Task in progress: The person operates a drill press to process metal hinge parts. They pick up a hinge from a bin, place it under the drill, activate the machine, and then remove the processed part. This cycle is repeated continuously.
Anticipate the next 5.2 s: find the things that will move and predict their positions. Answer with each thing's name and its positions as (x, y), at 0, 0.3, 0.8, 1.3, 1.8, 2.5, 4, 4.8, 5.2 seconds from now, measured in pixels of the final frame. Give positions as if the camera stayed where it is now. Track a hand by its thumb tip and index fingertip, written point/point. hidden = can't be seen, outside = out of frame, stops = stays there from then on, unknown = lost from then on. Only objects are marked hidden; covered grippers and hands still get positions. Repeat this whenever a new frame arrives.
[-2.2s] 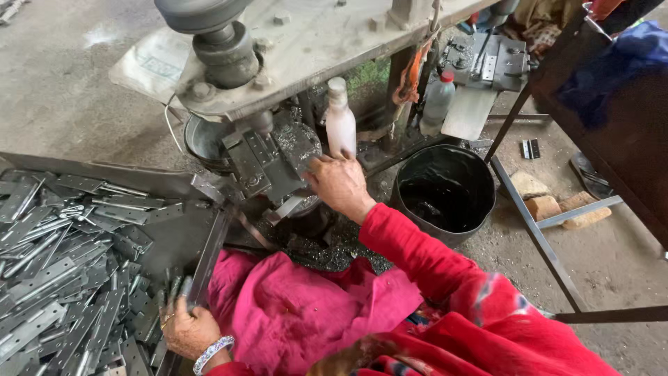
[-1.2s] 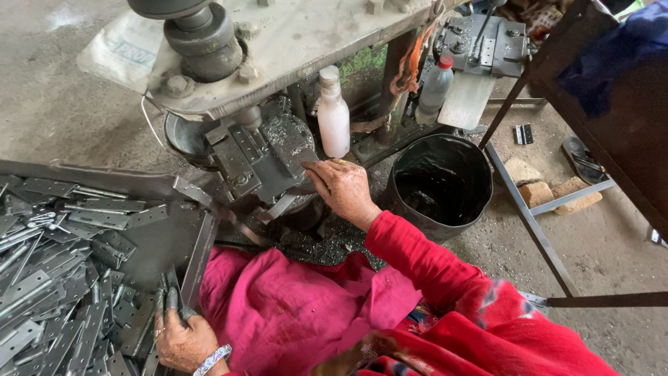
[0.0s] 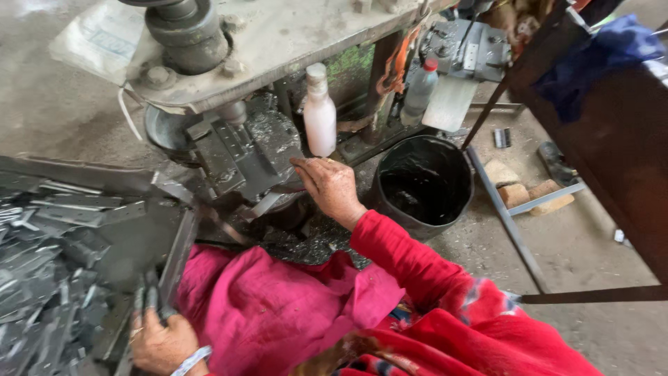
bent metal lever handle of the drill press: (290, 188) (292, 188) (294, 180) (301, 198) (319, 217) (323, 221) (305, 209) (289, 201) (287, 203)
steel hinge with holes: (149, 296) (148, 295) (183, 232) (234, 150) (229, 140) (234, 146) (227, 154) (238, 167) (235, 178)
left hand: (160, 318)/(147, 307) (160, 315)/(149, 305) (181, 248)/(174, 246) (267, 195)/(255, 171) (259, 174)/(245, 167) (261, 176)/(251, 167) (260, 177)/(238, 168) (251, 173)/(241, 162) (262, 204)/(236, 178)
right hand: (294, 171)/(290, 161) (298, 172)/(293, 161) (309, 168)/(297, 155) (314, 197)/(308, 187) (324, 225)/(336, 215) (325, 231)/(339, 217) (306, 224)/(313, 205) (288, 200)/(297, 190) (286, 200)/(298, 193)

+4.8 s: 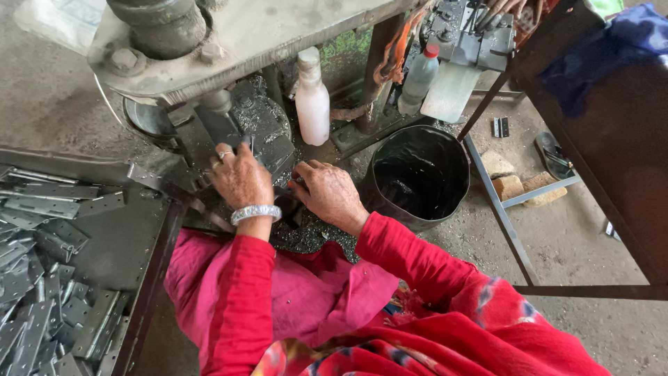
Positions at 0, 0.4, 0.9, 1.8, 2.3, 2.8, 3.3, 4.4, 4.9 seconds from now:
bent metal lever handle of the drill press: (292, 186) (290, 188) (288, 189) (325, 212) (323, 212) (322, 211) (325, 207) (300, 187) (301, 193)
steel hinge with holes: (238, 149) (235, 162) (232, 152) (235, 140) (232, 129) (224, 119) stops
left hand: (251, 155)/(241, 144) (264, 188)/(235, 161) (262, 177)/(240, 156) (260, 155)/(244, 150) (258, 149)/(242, 138) (247, 142)/(235, 132) (247, 134)/(236, 124) (148, 220)/(136, 220) (136, 225)/(125, 214)
right hand: (290, 185)/(300, 175) (289, 186)/(301, 178) (290, 181)/(302, 172) (322, 221)/(340, 212) (322, 227)/(338, 211) (322, 225)/(332, 209) (324, 222)/(336, 212) (295, 167)/(309, 158) (295, 171)/(306, 162)

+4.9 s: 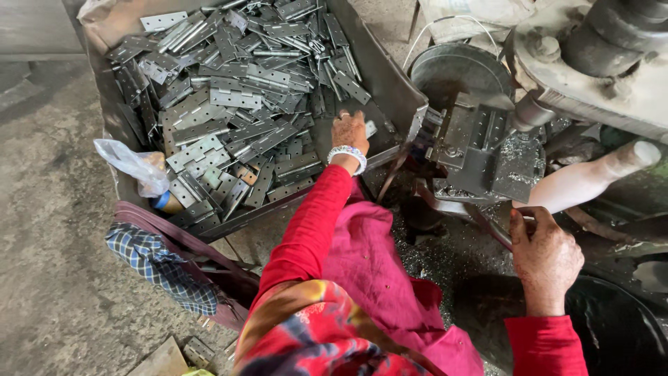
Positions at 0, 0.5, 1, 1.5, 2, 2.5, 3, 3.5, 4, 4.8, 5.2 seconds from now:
bent metal lever handle of the drill press: (494, 230) (489, 224) (492, 230) (502, 226) (487, 244) (479, 258) (476, 260) (482, 256) (495, 227) (487, 233) (481, 243)
steel hinge with holes: (365, 129) (408, 131) (492, 203) (487, 179) (498, 141) (498, 132) (495, 134) (505, 124) (476, 178) (493, 148) (490, 149)
left hand: (358, 133)/(360, 120) (404, 138)/(394, 126) (485, 225)/(500, 192) (481, 203)/(486, 191) (486, 170)/(479, 152) (490, 164)/(482, 146) (489, 153)/(490, 133) (496, 144)/(495, 128) (471, 186)/(480, 180) (491, 169)/(481, 159) (481, 170)/(479, 157)
right hand: (514, 212)/(526, 215) (502, 216)/(522, 208) (490, 230)/(502, 224) (517, 214)/(536, 216) (485, 251)/(502, 255) (472, 263)/(491, 265) (468, 266)/(486, 271) (468, 267)/(486, 270) (508, 216)/(527, 211) (496, 238)/(518, 237) (477, 255)/(501, 257)

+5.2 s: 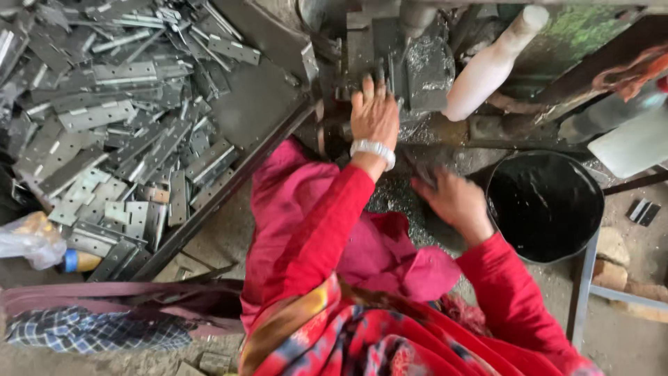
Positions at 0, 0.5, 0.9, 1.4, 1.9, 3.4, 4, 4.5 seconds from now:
bent metal lever handle of the drill press: (417, 169) (420, 167) (420, 179) (413, 167) (431, 174) (395, 167) (438, 147) (473, 160)
steel hinge with holes: (389, 73) (390, 54) (390, 59) (383, 46) (403, 57) stops
left hand: (391, 97)/(386, 84) (393, 85)/(387, 78) (401, 86)/(385, 77) (414, 86)/(379, 66) (347, 100)/(344, 92) (235, 119)/(233, 117) (227, 126)/(225, 112) (222, 133)/(213, 116)
right hand: (417, 183)/(440, 175) (421, 184)/(439, 177) (416, 193)/(437, 185) (417, 185)/(437, 182) (438, 185)/(449, 177) (393, 160)/(399, 156) (428, 149)/(434, 143) outside

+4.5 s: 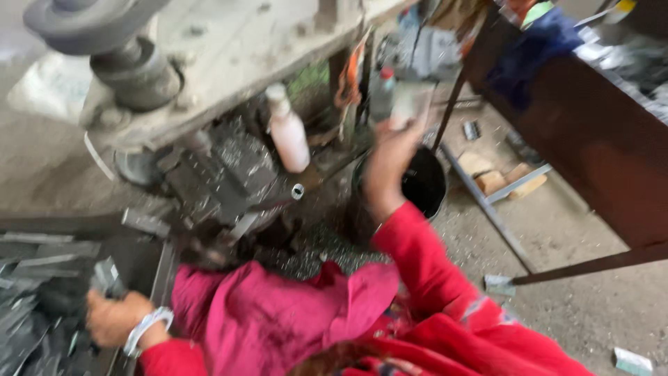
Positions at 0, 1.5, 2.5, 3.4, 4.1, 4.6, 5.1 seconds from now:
bent metal lever handle of the drill press: (278, 202) (278, 202) (268, 194) (300, 219) (274, 209) (273, 209) (298, 215)
steel hinge with holes: (107, 280) (295, 275) (261, 208) (201, 144) (230, 176) (229, 177) (207, 152)
left hand: (117, 306)/(96, 298) (291, 278)/(287, 269) (255, 210)/(235, 200) (245, 175)/(226, 172) (253, 191)/(232, 186) (253, 195)/(231, 182) (238, 183)/(228, 178)
right hand: (405, 112)/(415, 82) (309, 282)/(295, 264) (279, 182)/(293, 176) (313, 225)/(325, 214) (289, 220)/(304, 203) (290, 218)/(304, 203) (308, 226)/(321, 217)

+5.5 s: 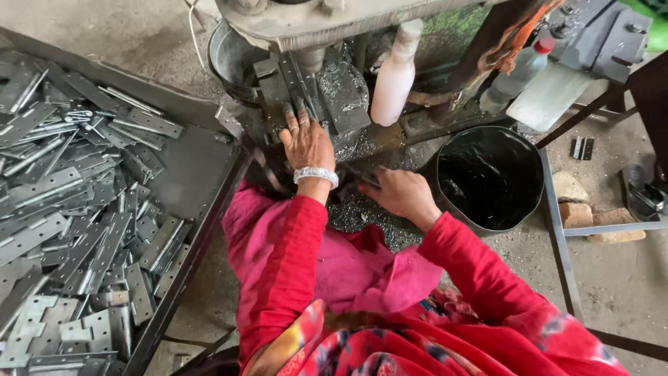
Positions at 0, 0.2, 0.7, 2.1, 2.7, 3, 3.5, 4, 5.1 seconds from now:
bent metal lever handle of the drill press: (362, 178) (373, 190) (371, 182) (364, 170) (362, 170) (363, 170) (355, 163) (376, 201) (376, 188)
steel hinge with holes: (303, 94) (296, 91) (294, 82) (324, 147) (315, 130) (313, 123) (308, 123) (299, 121) (298, 84)
left hand: (315, 130)/(305, 115) (312, 127)/(306, 114) (309, 120)/(305, 111) (320, 158)/(326, 147) (323, 155)/(310, 130) (319, 145)/(306, 128) (325, 150)/(312, 134) (310, 141)/(298, 127) (309, 125)/(301, 113)
right hand: (368, 197)/(385, 191) (370, 204)/(386, 198) (370, 199)/(387, 190) (361, 155)/(369, 145) (359, 156)/(369, 149) (358, 157)/(369, 151) (356, 153)/(367, 147) (367, 209)/(384, 199) (369, 209)/(383, 197)

